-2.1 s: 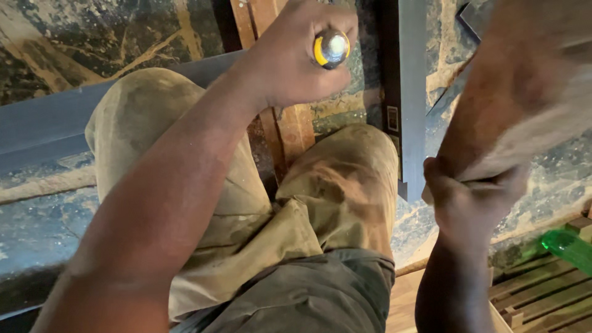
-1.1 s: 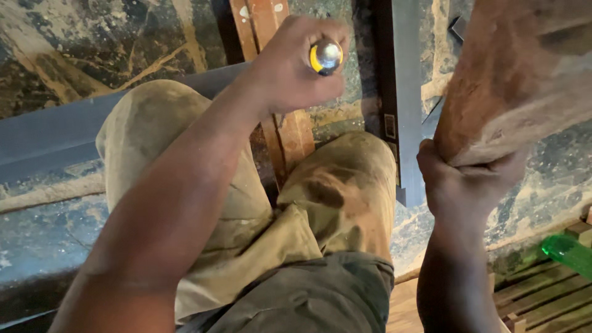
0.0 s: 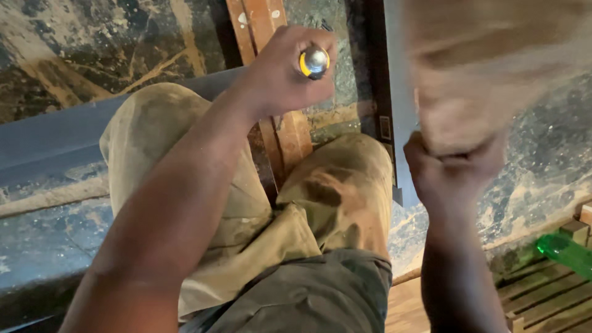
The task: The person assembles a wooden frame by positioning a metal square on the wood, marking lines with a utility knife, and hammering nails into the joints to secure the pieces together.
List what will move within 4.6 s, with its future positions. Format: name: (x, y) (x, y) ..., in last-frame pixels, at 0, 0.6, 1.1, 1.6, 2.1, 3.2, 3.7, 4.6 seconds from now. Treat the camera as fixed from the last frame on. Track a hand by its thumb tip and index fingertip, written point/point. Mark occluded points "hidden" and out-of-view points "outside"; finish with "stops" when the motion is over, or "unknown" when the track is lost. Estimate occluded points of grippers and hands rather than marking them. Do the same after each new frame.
yellow and black chisel: (314, 63) (315, 70) (313, 55) (332, 82) (323, 87) (331, 80) (333, 75) hidden
wooden club mallet: (476, 79) (519, 101) (522, 108) (516, 89) (411, 77) (450, 145) (468, 145) (400, 96)
left hand: (330, 88)/(315, 81) (330, 93)/(315, 86) (333, 83)/(316, 77) (338, 98)/(329, 87) (333, 102)/(326, 91) (342, 98)/(335, 84) (344, 99)/(340, 79) (347, 107)/(355, 53)
right hand: (425, 130)/(469, 102) (437, 142)/(454, 128) (452, 138)/(466, 125) (442, 126)/(461, 116) (431, 117)/(448, 104) (403, 202)/(431, 177) (410, 204)/(436, 184) (434, 129)/(465, 90)

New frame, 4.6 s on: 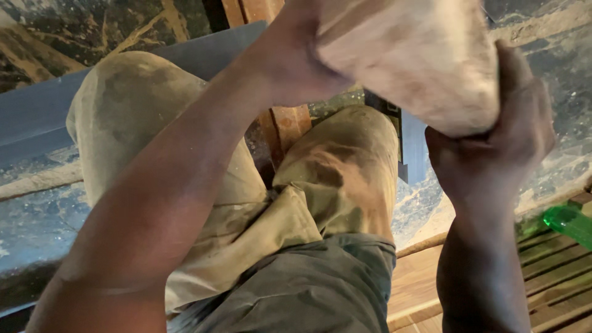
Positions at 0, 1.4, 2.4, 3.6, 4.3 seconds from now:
yellow and black chisel: hidden hidden (307, 8) (296, 17) (292, 22)
wooden club mallet: (421, 60) (381, 55) (455, 120) (508, 49) (419, 41)
left hand: (355, 75)/(366, 4) (340, 76)/(326, 55) (336, 35)/(316, 28) (316, 43)/(304, 32) (317, 63)/(297, 25)
right hand: (459, 101)/(508, 51) (419, 99)/(477, 74) (407, 177)/(438, 151) (443, 96)/(512, 63) (411, 87)/(491, 50)

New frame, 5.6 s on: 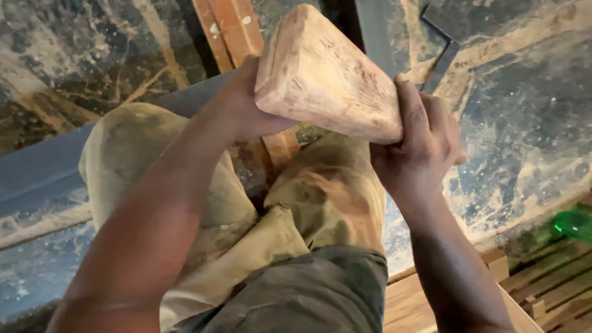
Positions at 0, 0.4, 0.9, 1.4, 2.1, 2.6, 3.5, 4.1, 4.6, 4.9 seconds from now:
yellow and black chisel: hidden (271, 61) (333, 120) (349, 113) (350, 116) (348, 115) (334, 134) (245, 94) (319, 92) (326, 91)
wooden club mallet: (333, 83) (369, 74) (360, 134) (365, 140) (367, 140) (366, 139) (366, 135) (381, 142) (362, 146) (356, 147)
long gray plank: (57, 165) (57, 165) (57, 165) (22, 187) outside (15, 209) (54, 232) stops
left hand: (302, 118)/(293, 74) (307, 65)/(283, 58) (252, 44)/(236, 33) (237, 111)/(206, 94) (220, 100)/(209, 79) (274, 106)/(255, 85) (348, 102)/(340, 116) (300, 95)/(273, 78) (339, 104)/(338, 94) (347, 100)/(339, 107)
right hand: (377, 120)/(414, 83) (361, 157)/(368, 103) (362, 166)/(328, 143) (371, 148)/(347, 131) (373, 146)/(350, 129) (374, 149)/(348, 132) (371, 178)/(340, 149) (382, 154)/(364, 135) (367, 156)/(342, 141) (366, 151)/(339, 143)

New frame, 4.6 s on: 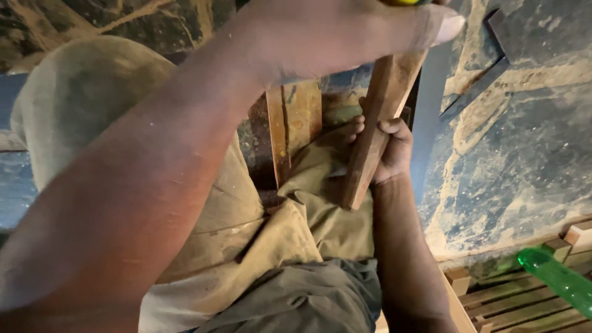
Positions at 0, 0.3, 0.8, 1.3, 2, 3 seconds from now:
yellow and black chisel: (402, 3) (409, 6) (419, 11) (412, 10) (402, 10) outside
wooden club mallet: (384, 111) (376, 111) (378, 108) (380, 103) (412, 102) outside
left hand: (431, 28)/(421, 19) (434, 30)/(410, 41) (425, 45)/(415, 40) (432, 26)/(412, 36) (416, 43)/(410, 21) (407, 30)/outside
right hand: (387, 124)/(361, 98) (386, 118)/(356, 100) (388, 115)/(358, 98) (388, 114)/(359, 97) (395, 126)/(378, 107) (525, 110)/outside

